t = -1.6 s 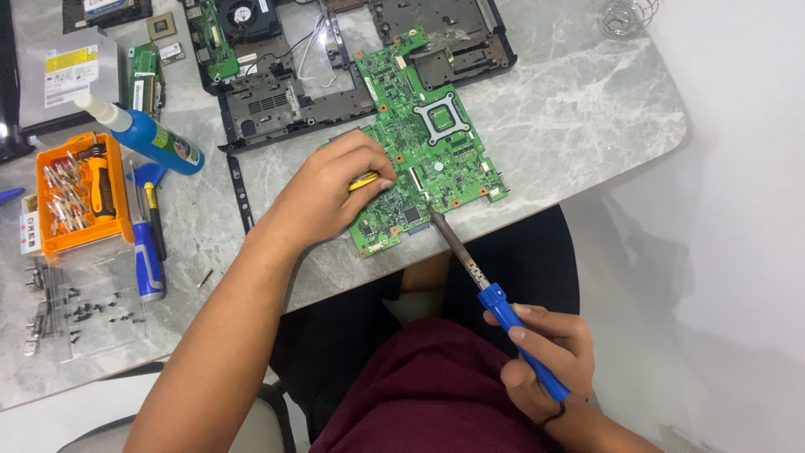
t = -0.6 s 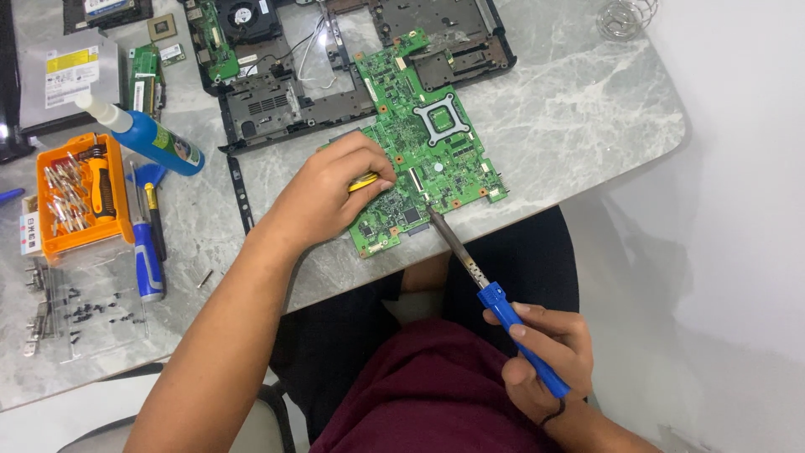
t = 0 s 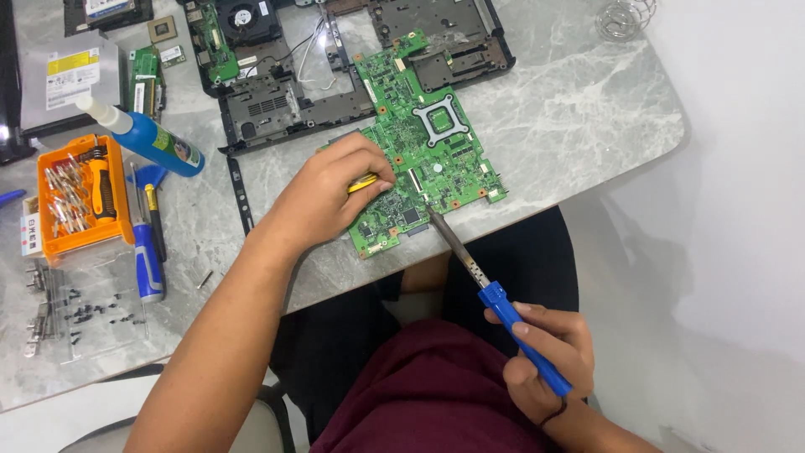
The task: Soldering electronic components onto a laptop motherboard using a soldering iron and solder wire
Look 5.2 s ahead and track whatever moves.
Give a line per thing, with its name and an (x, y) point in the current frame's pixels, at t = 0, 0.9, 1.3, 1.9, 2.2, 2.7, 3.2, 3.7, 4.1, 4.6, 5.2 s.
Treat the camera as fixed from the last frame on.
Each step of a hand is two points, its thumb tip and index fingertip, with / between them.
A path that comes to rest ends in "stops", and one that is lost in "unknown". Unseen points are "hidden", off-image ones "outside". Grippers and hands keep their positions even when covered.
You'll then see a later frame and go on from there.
blue-handled soldering iron: (493, 294) (491, 299) (504, 292) (557, 268) (523, 297) (505, 298) (509, 299) (534, 276) (549, 271) (544, 273) (533, 273)
left hand: (388, 181)/(390, 182) (388, 180)/(390, 181) (386, 181)/(388, 182) (399, 183)/(398, 182) (398, 169)/(394, 172) (383, 170)/(378, 173) stops
right hand: (514, 367)/(514, 330) (500, 374)/(515, 335) (521, 360)/(531, 326) (570, 301)/(594, 302) (524, 336)/(542, 333) (510, 339)/(522, 333) (511, 336)/(523, 339) (565, 325)/(562, 312) (570, 296)/(592, 289) (566, 295)/(589, 290) (553, 299)/(575, 292)

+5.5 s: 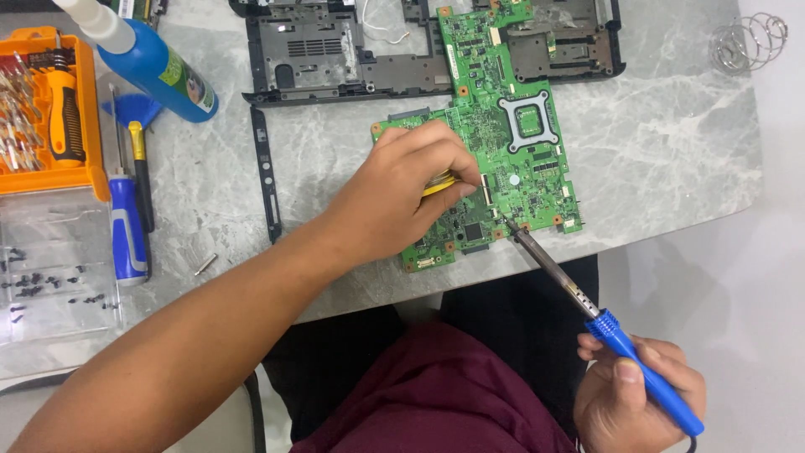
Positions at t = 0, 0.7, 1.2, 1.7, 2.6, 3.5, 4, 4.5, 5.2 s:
blue-handled soldering iron: (601, 323) (600, 327) (611, 336) (605, 335) (598, 334) (583, 335) (578, 335) (585, 331) (568, 339)
right hand: (623, 362)/(647, 358) (618, 368)/(641, 366) (632, 379)/(649, 378) (625, 377)/(640, 379) (615, 374)/(633, 375) (596, 374)/(608, 379) (586, 375)/(599, 378) (598, 370)/(617, 374) (574, 378)/(588, 384)

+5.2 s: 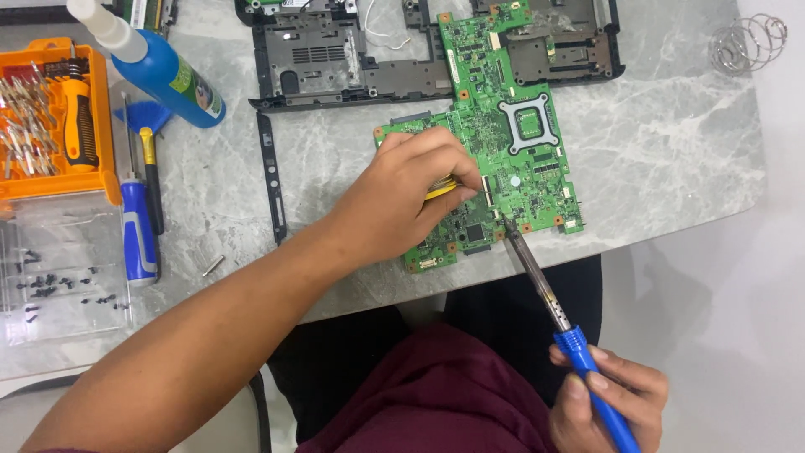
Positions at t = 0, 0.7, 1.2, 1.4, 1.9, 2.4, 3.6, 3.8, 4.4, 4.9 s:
blue-handled soldering iron: (570, 338) (578, 340) (573, 340) (572, 339) (568, 341) (578, 341) (587, 341) (597, 342) (640, 303) (640, 315)
right hand: (576, 378)/(590, 383) (584, 381)/(597, 385) (581, 385)/(594, 388) (580, 381)/(591, 387) (571, 383)/(585, 386) (588, 386)/(600, 391) (604, 382)/(618, 391) (612, 385)/(632, 389) (673, 337)/(678, 330) (668, 356)/(688, 353)

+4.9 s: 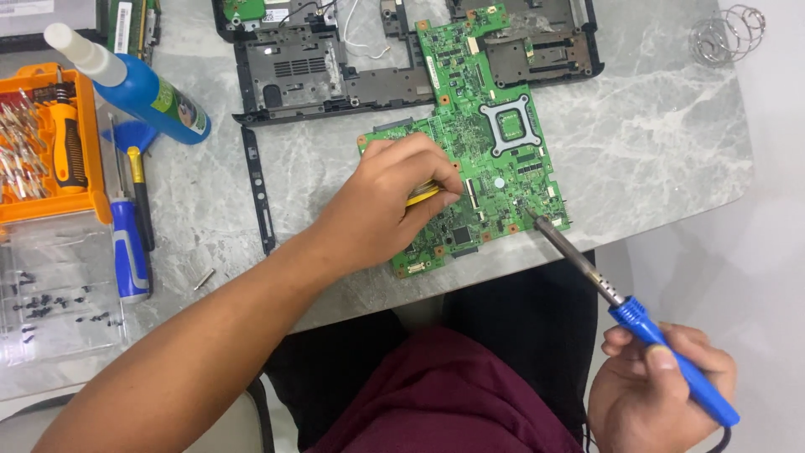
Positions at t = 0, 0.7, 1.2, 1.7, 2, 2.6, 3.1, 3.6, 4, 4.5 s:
blue-handled soldering iron: (628, 311) (597, 322) (591, 322) (590, 321) (587, 320) (584, 322) (580, 323) (572, 326) stops
right hand: (656, 350)/(676, 347) (613, 359)/(627, 365) (606, 356)/(621, 366) (606, 357)/(620, 364) (601, 356)/(615, 364) (591, 357)/(604, 366) (583, 357)/(594, 366) (572, 351)/(579, 371) (570, 351)/(574, 371) (575, 353)/(572, 376)

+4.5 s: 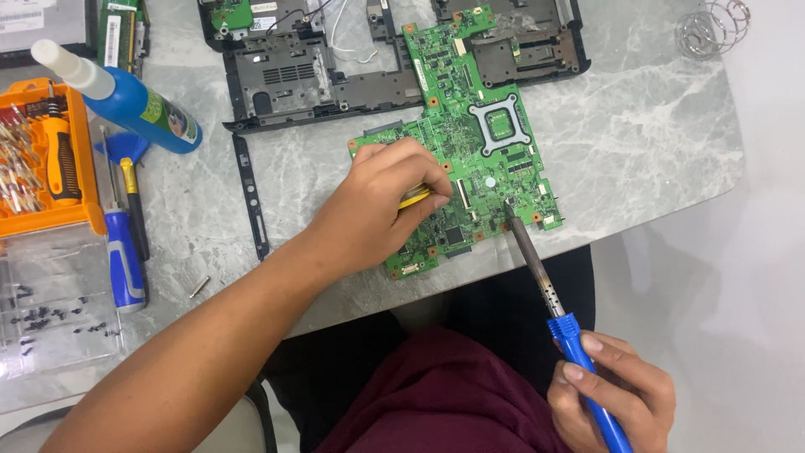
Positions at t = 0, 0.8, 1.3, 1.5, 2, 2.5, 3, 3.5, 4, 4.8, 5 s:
right hand: (570, 350)/(567, 373) (567, 347)/(568, 367) (565, 350)/(581, 362) (562, 348)/(577, 360) (561, 345)/(573, 360) (564, 349)/(575, 367) (563, 353)/(575, 371) (565, 354)/(573, 374) (565, 359)/(576, 370) (572, 360)/(586, 363) (574, 359)/(592, 364)

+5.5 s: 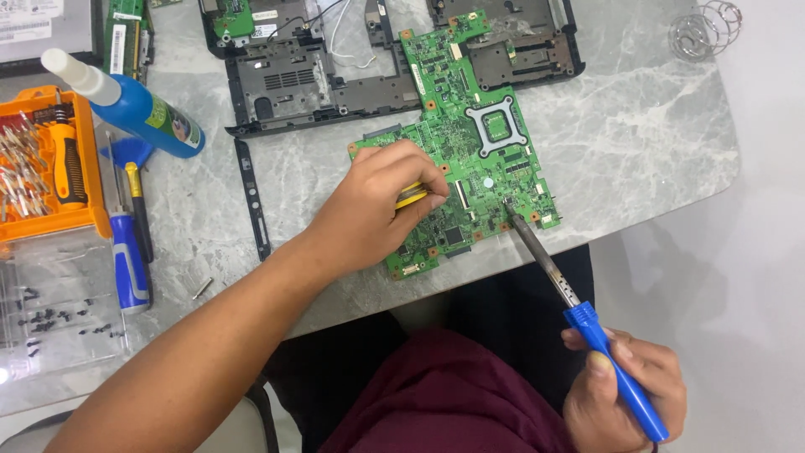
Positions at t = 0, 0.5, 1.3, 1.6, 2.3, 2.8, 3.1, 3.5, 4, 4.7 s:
right hand: (598, 355)/(619, 361) (591, 357)/(612, 357) (594, 359)/(614, 359) (594, 362)/(615, 359) (609, 361)/(629, 360) (602, 363)/(620, 360) (605, 364)/(624, 363) (612, 363)/(630, 362) stops

